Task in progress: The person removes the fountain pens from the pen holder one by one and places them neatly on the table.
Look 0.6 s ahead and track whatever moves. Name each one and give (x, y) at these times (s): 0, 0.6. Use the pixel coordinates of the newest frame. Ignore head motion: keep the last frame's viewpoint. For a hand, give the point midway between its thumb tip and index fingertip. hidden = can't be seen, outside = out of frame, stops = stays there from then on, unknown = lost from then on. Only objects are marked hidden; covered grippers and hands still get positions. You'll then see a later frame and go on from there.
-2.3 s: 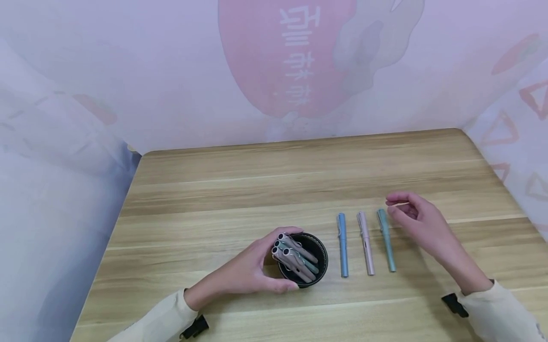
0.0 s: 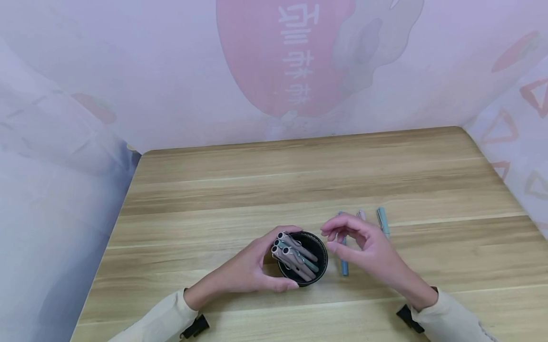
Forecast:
right hand: (315, 238) (300, 241)

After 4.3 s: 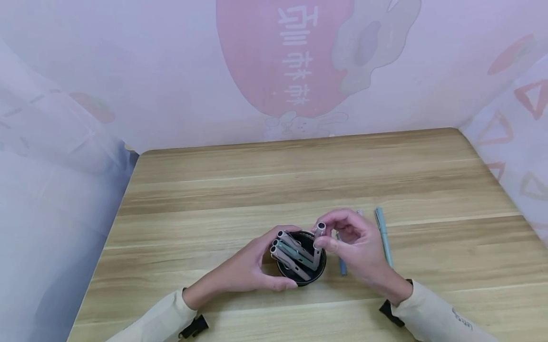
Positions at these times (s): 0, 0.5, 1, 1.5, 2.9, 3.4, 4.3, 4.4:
pale pink fountain pen: (319, 247) (326, 240) (334, 234) (345, 228) (381, 230) (389, 230) (402, 232) (402, 232)
right hand: (309, 231) (322, 221) (335, 213) (350, 205) (374, 196) (380, 196) (388, 197) (388, 198)

